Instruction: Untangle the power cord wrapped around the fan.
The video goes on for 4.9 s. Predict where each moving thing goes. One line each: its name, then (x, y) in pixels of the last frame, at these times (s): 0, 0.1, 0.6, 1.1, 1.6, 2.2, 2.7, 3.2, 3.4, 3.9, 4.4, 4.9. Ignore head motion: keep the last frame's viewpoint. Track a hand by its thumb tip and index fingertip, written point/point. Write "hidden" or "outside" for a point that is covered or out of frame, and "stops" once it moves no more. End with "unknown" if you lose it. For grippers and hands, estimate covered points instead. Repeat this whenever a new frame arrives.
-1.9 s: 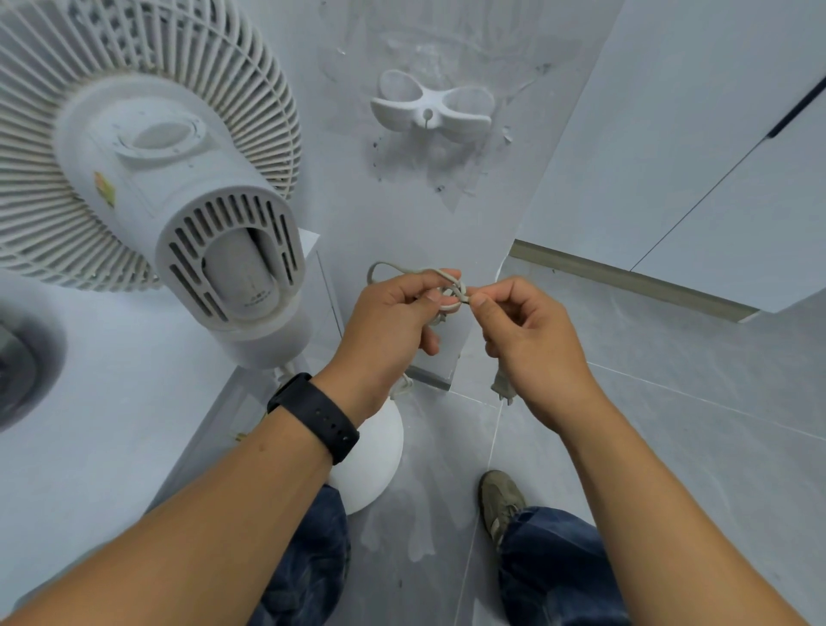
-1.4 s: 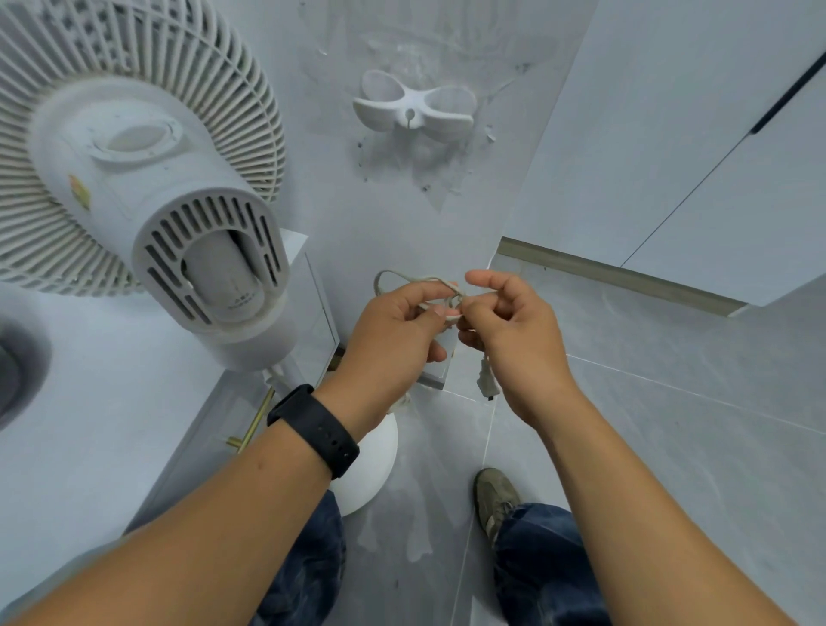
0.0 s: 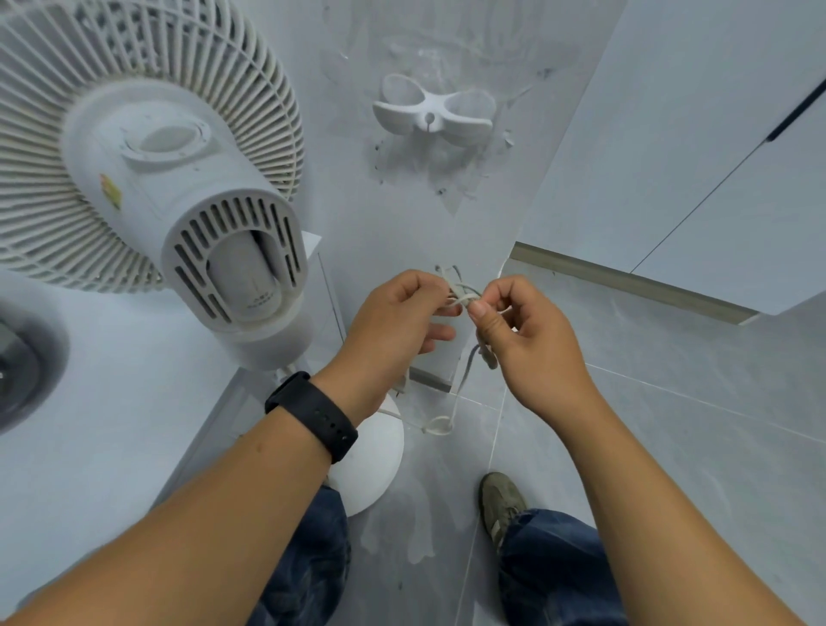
white fan power cord with plug: (463, 296) (463, 292) (469, 303) (480, 308) (469, 317) (463, 317) (451, 338) (474, 322) (477, 322) (479, 316) (455, 334) (467, 335)
left hand: (444, 284)/(454, 293) (464, 290)/(455, 292) (451, 289)/(439, 296) (433, 282)/(439, 305) (441, 290)/(441, 303) (423, 302)/(439, 300) (417, 316)/(441, 309) (449, 312)/(452, 293) (454, 306)/(454, 302) (442, 297)/(434, 294) (420, 296)/(437, 285) (475, 310)/(459, 325)
right hand: (471, 299)/(481, 313) (474, 301)/(480, 314) (484, 296)/(478, 311) (509, 285)/(502, 296) (480, 285)/(475, 310) (492, 303)/(477, 331) (466, 312)/(471, 340) (505, 298)/(495, 312) (508, 298)/(500, 316) (514, 290)/(512, 313) (490, 323)/(483, 332) (494, 289)/(486, 314)

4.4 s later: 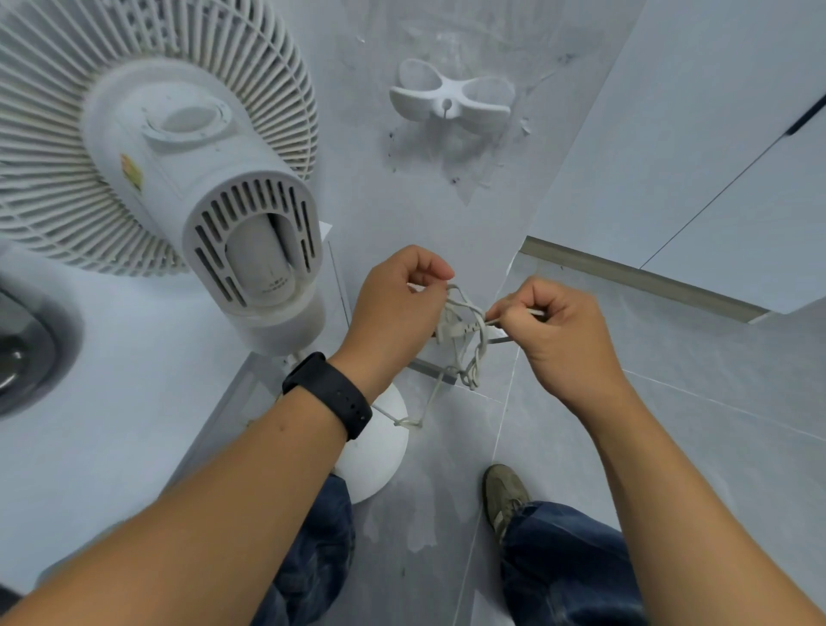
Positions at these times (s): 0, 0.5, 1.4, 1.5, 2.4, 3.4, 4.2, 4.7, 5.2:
white fan power cord with plug: (467, 325) (479, 326) (459, 317) (459, 317) (465, 326) (476, 326) (480, 340) (488, 283) (504, 321)
left hand: (433, 287)/(450, 275) (487, 301)/(471, 316) (439, 286)/(424, 293) (438, 282)/(425, 292) (468, 291)/(467, 280) (473, 312)/(467, 302) (482, 290)/(483, 297) (479, 295)/(505, 274) (495, 321)/(507, 305)
right hand: (503, 314)/(495, 324) (507, 281)/(499, 306) (547, 286)/(571, 314) (552, 277)/(566, 305) (499, 291)/(484, 286) (488, 304)/(468, 298) (509, 313)/(520, 303) (492, 305)/(475, 309) (506, 274)/(482, 279)

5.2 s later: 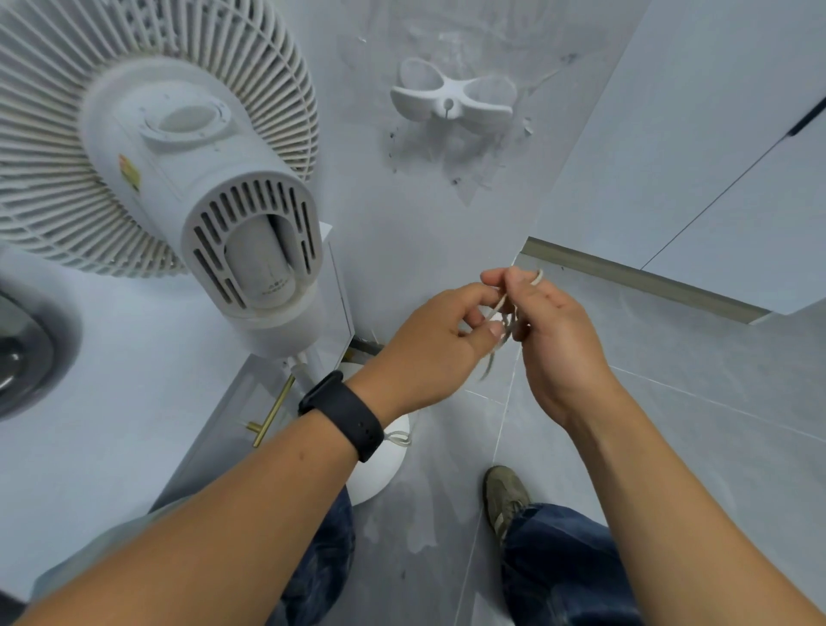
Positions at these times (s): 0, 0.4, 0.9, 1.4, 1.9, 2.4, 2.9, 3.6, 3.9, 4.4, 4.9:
white fan power cord with plug: (506, 323) (513, 336) (484, 304) (488, 294) (491, 305) (469, 323) (472, 303) (484, 329) (491, 340) (459, 351) (452, 348)
left hand: (497, 322)/(509, 306) (504, 363)/(506, 348) (502, 331)/(484, 309) (498, 315)/(495, 274) (508, 309)/(493, 277) (483, 305)/(471, 292) (467, 304)/(476, 290) (477, 301)/(477, 308) (496, 302)/(495, 334) (463, 311)/(467, 323) (442, 300)/(451, 311)
right hand: (508, 275)/(483, 280) (545, 257)/(523, 263) (545, 263)/(538, 259) (509, 294)/(499, 291) (506, 300)/(500, 299) (500, 284)/(490, 281) (480, 311)/(465, 308) (497, 315)/(489, 270) (505, 328)/(496, 260) (530, 267)/(538, 318) (530, 307)/(543, 243)

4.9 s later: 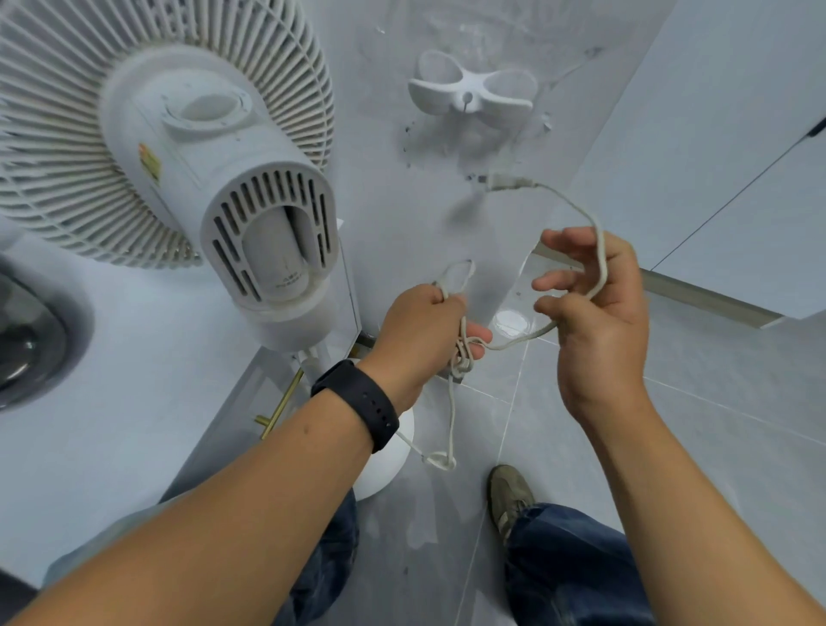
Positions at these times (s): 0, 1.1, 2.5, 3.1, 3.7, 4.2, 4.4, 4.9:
white fan power cord with plug: (465, 346) (464, 318) (496, 291) (514, 290) (524, 301) (509, 342) (499, 345) (460, 370)
left hand: (456, 296)/(464, 308) (480, 261)/(484, 255) (509, 330)/(498, 292) (461, 325)/(487, 273) (521, 305)/(529, 321) (511, 276)/(503, 324) (499, 272)/(502, 319) (472, 290)/(487, 313)
right hand: (545, 306)/(561, 241) (498, 290)/(478, 298) (489, 298)/(491, 306) (542, 301)/(557, 281) (512, 314)/(497, 327) (532, 303)/(520, 321) (595, 266)/(553, 288) (547, 306)/(542, 286)

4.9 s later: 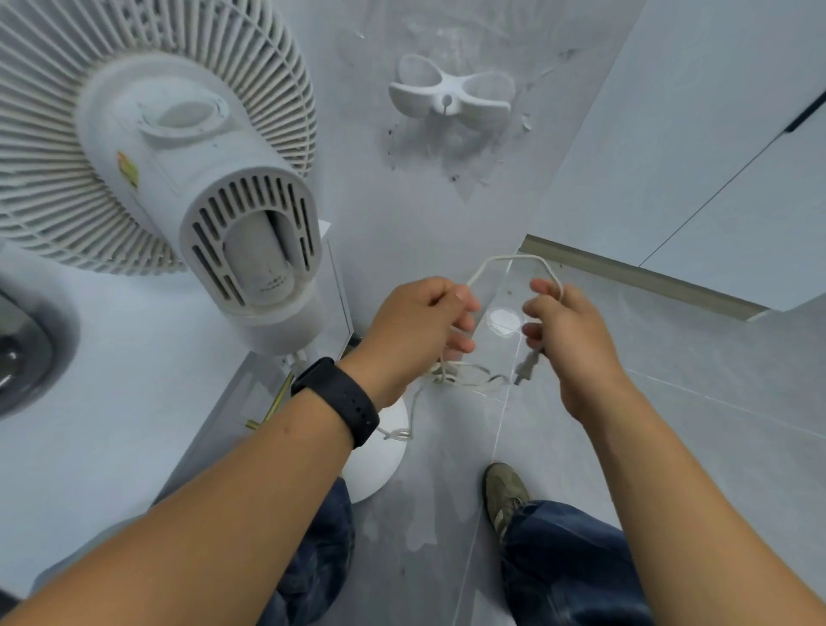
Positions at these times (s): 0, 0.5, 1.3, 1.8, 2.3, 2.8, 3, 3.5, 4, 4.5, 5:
white fan power cord with plug: (449, 369) (466, 327) (482, 311) (478, 332) (468, 333) (488, 327) (485, 328) (476, 350) (521, 305) (499, 308) (472, 339)
left hand: (459, 290)/(474, 313) (460, 269)/(472, 249) (478, 326)/(480, 305) (467, 292)/(467, 278) (472, 287)/(485, 273) (487, 305)/(496, 278) (490, 304)/(481, 289) (481, 299)/(476, 312) (459, 246)/(490, 253) (435, 231)/(463, 231) (433, 280)/(412, 230)
right hand: (534, 304)/(529, 284) (466, 341)/(449, 335) (532, 271)/(526, 270) (533, 282)/(538, 291) (495, 303)/(491, 301) (495, 300)/(475, 297) (485, 308)/(458, 304) (502, 299)/(483, 304) (514, 328)/(538, 301) (476, 340)/(482, 320) (492, 301)/(471, 316)

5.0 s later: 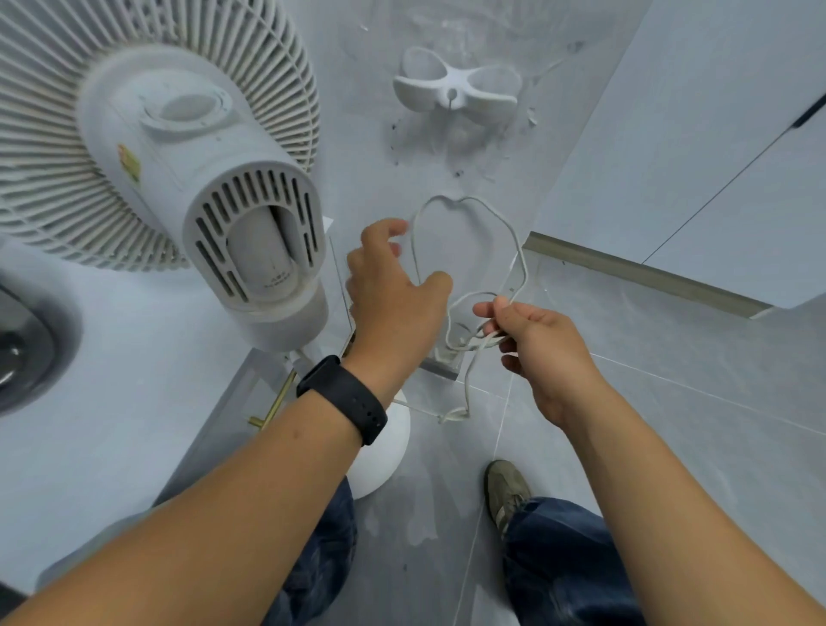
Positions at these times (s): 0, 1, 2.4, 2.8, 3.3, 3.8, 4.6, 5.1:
white fan power cord with plug: (475, 336) (477, 341) (495, 360) (493, 344) (473, 310) (460, 346) (450, 390) (476, 332)
left hand: (436, 276)/(415, 226) (416, 255)/(432, 259) (469, 270)/(496, 277) (424, 295)/(438, 274) (425, 281)/(433, 265) (455, 250)/(461, 247) (465, 280)/(472, 324) (419, 250)/(442, 268)
right hand: (495, 298)/(473, 313) (505, 312)/(500, 292) (523, 304)/(511, 262) (558, 285)/(555, 233) (500, 309)/(496, 312) (446, 341)/(433, 322) (542, 309)/(538, 254) (484, 299)/(462, 335)

